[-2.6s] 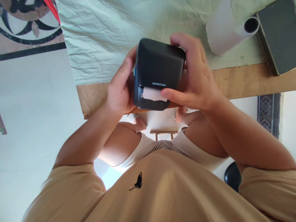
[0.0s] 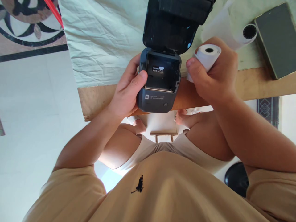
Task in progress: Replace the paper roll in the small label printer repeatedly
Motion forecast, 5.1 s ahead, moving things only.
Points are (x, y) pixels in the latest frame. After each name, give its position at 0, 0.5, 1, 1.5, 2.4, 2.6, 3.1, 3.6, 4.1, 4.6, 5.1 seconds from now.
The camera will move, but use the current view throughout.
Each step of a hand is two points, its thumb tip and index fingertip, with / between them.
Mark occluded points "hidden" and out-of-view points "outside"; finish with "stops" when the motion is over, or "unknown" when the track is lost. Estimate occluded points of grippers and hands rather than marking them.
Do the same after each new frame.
black label printer: (160, 71) (160, 71) (161, 71) (163, 70) (162, 71) (163, 71) (163, 71) (160, 77) (160, 72) (160, 71) (166, 72)
thick paper roll with small core: (204, 60) (195, 53) stops
thin paper roll with wide black core: (240, 37) (240, 37) (240, 37) (231, 40) (226, 42) (225, 43) (226, 43) hidden (161, 76) (158, 82) (166, 87)
left hand: (145, 66)/(154, 58) (145, 66)/(154, 58) (145, 65)/(153, 56) (148, 63)/(158, 58) (146, 64)/(156, 56) (147, 64)/(157, 57) (149, 64)/(158, 57) (145, 65)/(155, 58) (147, 67)/(155, 61) (151, 74)/(159, 62) (157, 104)/(160, 61)
right hand: (188, 60)/(197, 64) (186, 67)/(194, 41) (241, 39)/(254, 5) (219, 56)/(229, 25) (217, 56)/(222, 30) (223, 57)/(224, 26) (216, 58)/(218, 31) (189, 79)/(178, 54) (171, 76)/(168, 78) (160, 97)/(161, 96) (203, 66)/(211, 36)

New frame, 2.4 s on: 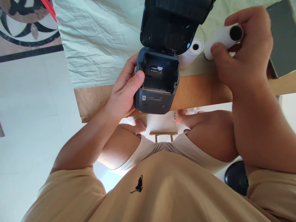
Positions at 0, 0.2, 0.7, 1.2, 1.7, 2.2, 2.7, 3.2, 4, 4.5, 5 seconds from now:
black label printer: (159, 71) (159, 71) (159, 71) (157, 77) (156, 73) (156, 71) (162, 73) (160, 83) (156, 74) (154, 76) (156, 73)
thin paper roll with wide black core: (224, 41) (223, 42) (225, 41) (180, 65) (155, 77) (153, 84) (161, 89) hidden hidden hidden (155, 83)
left hand: (141, 64)/(152, 56) (143, 65)/(153, 57) (144, 64)/(154, 56) (140, 65)/(151, 58) (142, 68)/(151, 61) (146, 74)/(155, 61) (154, 105)/(157, 61) (156, 95)/(154, 61) (127, 56)/(157, 64) (127, 60)/(149, 69) (134, 66)/(151, 65)
right hand: (215, 55)/(220, 28) (222, 56)/(223, 23) (215, 57)/(216, 29) (186, 79)/(174, 54) (168, 77)/(165, 79) (157, 98)/(158, 97) (200, 66)/(209, 34) (179, 86)/(197, 100) (164, 88)/(180, 96) (159, 96)/(176, 95) (194, 68)/(188, 86)

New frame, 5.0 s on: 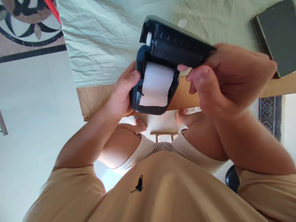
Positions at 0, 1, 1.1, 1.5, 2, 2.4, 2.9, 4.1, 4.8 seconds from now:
thick paper roll with small core: (193, 51) (193, 51) (193, 51) (193, 51) (193, 51) (193, 51) (196, 50) (198, 61) (195, 61)
thin paper roll with wide black core: (157, 81) (175, 85) (220, 60) (253, 24) (237, 34) (224, 35) (234, 28) stops
left hand: (137, 64)/(153, 64) (146, 67)/(158, 71) (145, 66)/(156, 70) (141, 62)/(155, 69) (142, 63)/(154, 70) (142, 63)/(154, 70) (138, 62)/(157, 66) (142, 65)/(158, 68) (141, 65)/(156, 68)
right hand: (197, 66)/(190, 85) (180, 97)/(188, 76) (217, 66)/(219, 49) (226, 40)/(242, 39) (211, 47)/(228, 42) (210, 56)/(225, 16) (193, 66)/(198, 33) (194, 72)/(195, 41) (194, 74)/(192, 46)

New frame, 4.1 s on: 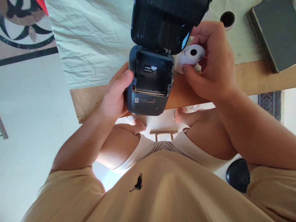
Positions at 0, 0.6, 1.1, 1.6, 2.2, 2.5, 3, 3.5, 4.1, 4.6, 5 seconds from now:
black label printer: (152, 70) (152, 70) (152, 70) (148, 77) (150, 78) (148, 77) (149, 78) (148, 79) (147, 77) (148, 76) (147, 72)
thick paper roll with small core: (190, 58) (187, 59) (185, 57) (174, 61) (157, 65) (160, 64) (157, 66) (156, 66) (158, 62) (153, 72) (150, 83)
left hand: (130, 64)/(148, 67) (129, 65)/(146, 67) (129, 64)/(147, 67) (138, 71)/(146, 70) (138, 76)/(145, 70) (136, 76)/(144, 71) (136, 76)/(145, 71) (135, 77)/(144, 71) (136, 75)/(145, 69) (137, 73)/(146, 71) (136, 73)/(143, 68)
right hand: (188, 70)/(186, 38) (187, 72)/(183, 43) (182, 68)/(178, 49) unknown

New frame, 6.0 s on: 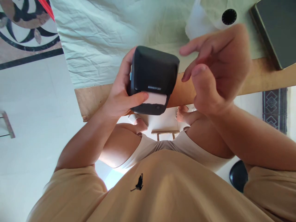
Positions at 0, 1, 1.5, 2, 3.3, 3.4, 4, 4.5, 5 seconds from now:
black label printer: (154, 79) (151, 80) (149, 74) (147, 75) (153, 74) (154, 75) (150, 67) (149, 65) (149, 65)
thick paper roll with small core: hidden hidden hidden hidden (156, 82) (158, 85) (189, 67) (192, 63) (185, 53)
left hand: (149, 93)/(140, 50) (144, 77)/(148, 67) (123, 53)/(153, 55) unknown

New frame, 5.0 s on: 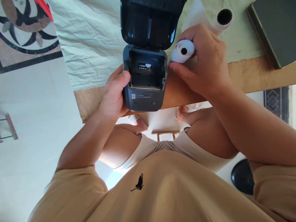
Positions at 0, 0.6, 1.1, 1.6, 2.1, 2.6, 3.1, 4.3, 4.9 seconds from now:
thin paper roll with wide black core: (217, 23) (215, 20) (216, 28) (220, 33) (212, 36) (209, 31) (208, 40) (206, 38) (207, 42)
left hand: (118, 59)/(142, 64) (113, 59)/(141, 65) (126, 68)/(141, 66) (126, 67)/(141, 68) (126, 67)/(142, 68) (127, 67)/(141, 68) (127, 67)/(141, 69) stops
right hand: (169, 69)/(177, 48) (217, 47)/(222, 1) (219, 37)/outside (219, 41)/(212, 15) (200, 45)/(210, 14) (199, 50)/(209, 16) (196, 50)/(201, 26) (199, 49)/(219, 8) (207, 48)/(215, 5)

